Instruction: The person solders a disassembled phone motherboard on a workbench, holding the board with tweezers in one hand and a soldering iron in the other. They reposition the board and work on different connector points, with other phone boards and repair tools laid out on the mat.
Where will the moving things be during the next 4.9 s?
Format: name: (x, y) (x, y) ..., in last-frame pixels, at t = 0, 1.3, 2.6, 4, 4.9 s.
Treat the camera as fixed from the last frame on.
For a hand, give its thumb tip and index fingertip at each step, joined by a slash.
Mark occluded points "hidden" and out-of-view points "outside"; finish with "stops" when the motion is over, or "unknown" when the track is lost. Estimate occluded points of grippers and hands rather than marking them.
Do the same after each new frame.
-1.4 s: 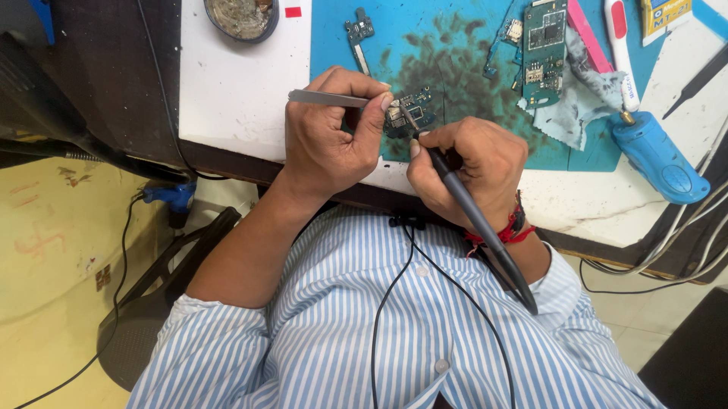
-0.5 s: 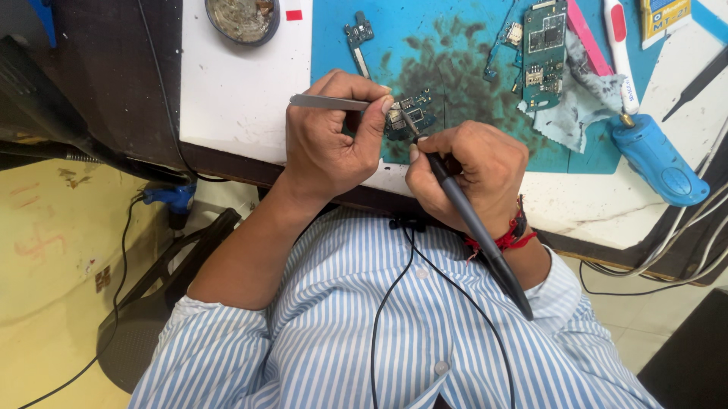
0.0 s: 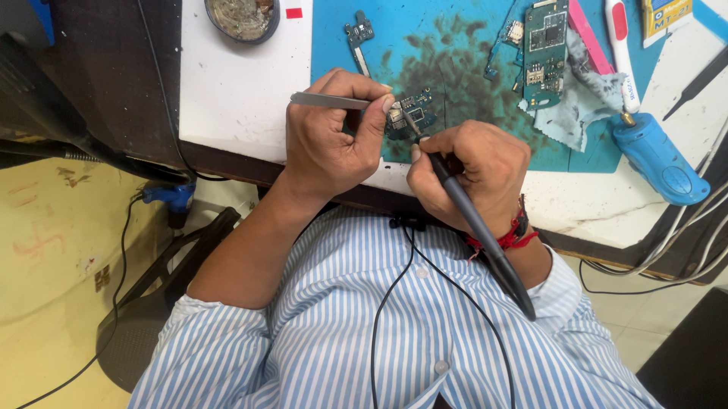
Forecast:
soldering iron: (463, 202) (463, 201) (463, 201) (471, 189) (471, 189)
right hand: (419, 152)/(434, 150) (418, 150)/(433, 148) (417, 152)/(433, 148) (427, 131)/(445, 126) (426, 144)/(442, 144)

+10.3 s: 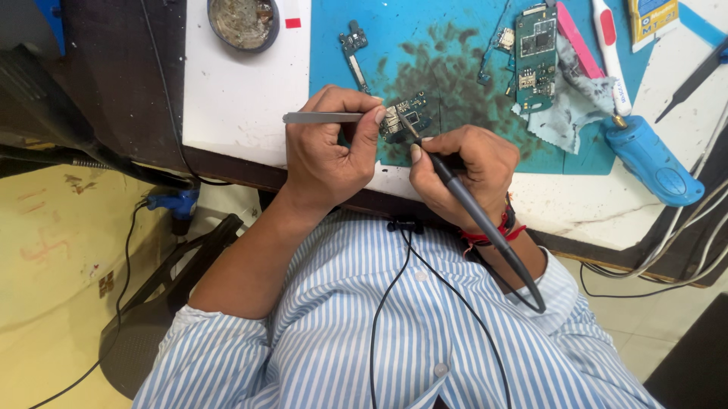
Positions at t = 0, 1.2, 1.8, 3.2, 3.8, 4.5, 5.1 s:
right hand: (419, 149)/(434, 147) (424, 136)/(440, 126) (426, 146)/(442, 149) stops

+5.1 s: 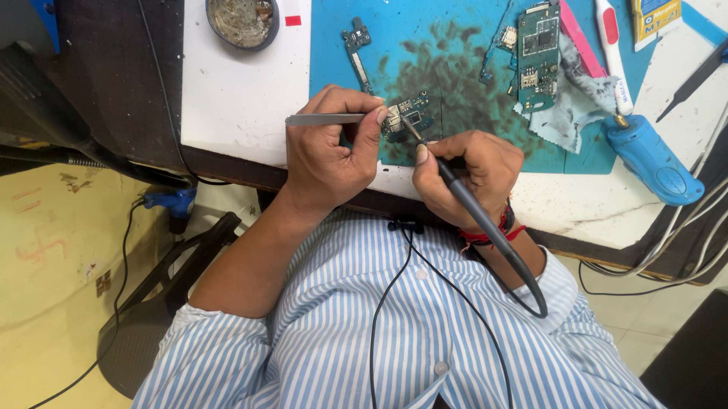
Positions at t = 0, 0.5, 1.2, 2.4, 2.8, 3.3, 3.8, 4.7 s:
metal tweezers: (336, 118) (336, 119) (337, 119) (336, 118) (335, 118) (336, 118) (317, 117) (297, 144)
soldering iron: (466, 199) (468, 200) (469, 200) (488, 194) (490, 192) (488, 192) (460, 170) (416, 142)
L-shaped green phone motherboard: (398, 115) (399, 116) (400, 115) (400, 116) (400, 114) (399, 114) (399, 117) (389, 102)
left hand: (382, 110)/(377, 107) (383, 110)/(376, 107) (384, 109)/(377, 108) (383, 108)/(376, 107) (383, 108)/(376, 107) (382, 108)/(375, 107) (370, 106)/(363, 104) (337, 126)/(327, 118)
right hand: (425, 149)/(441, 152) (426, 150)/(442, 153) (428, 151)/(443, 157) (432, 143)/(447, 148) (434, 139)/(449, 144) (433, 141)/(446, 144) (408, 128)/(435, 93) (397, 111)/(394, 70)

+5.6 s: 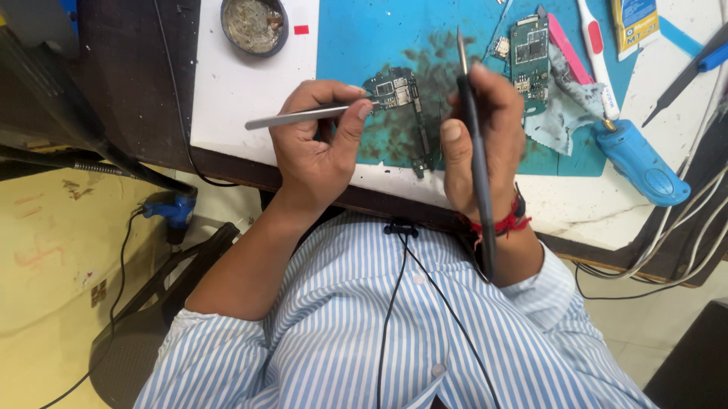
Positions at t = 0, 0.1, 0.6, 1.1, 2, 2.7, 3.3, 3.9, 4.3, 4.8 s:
metal tweezers: (311, 115) (314, 117) (332, 110) (347, 114) stops
soldering iron: (477, 153) (481, 165) (483, 175) (480, 174) (479, 175) (479, 171) stops
left hand: (364, 106)/(353, 99) (367, 107)/(358, 103) (381, 100)/(372, 93) (394, 99)/(385, 94) stops
right hand: (452, 124)/(478, 78) (449, 127)/(464, 102) (440, 131)/(456, 128) (440, 137)/(453, 134) (436, 137)/(447, 130) (435, 132)/(449, 129) (434, 133)/(445, 128) stops

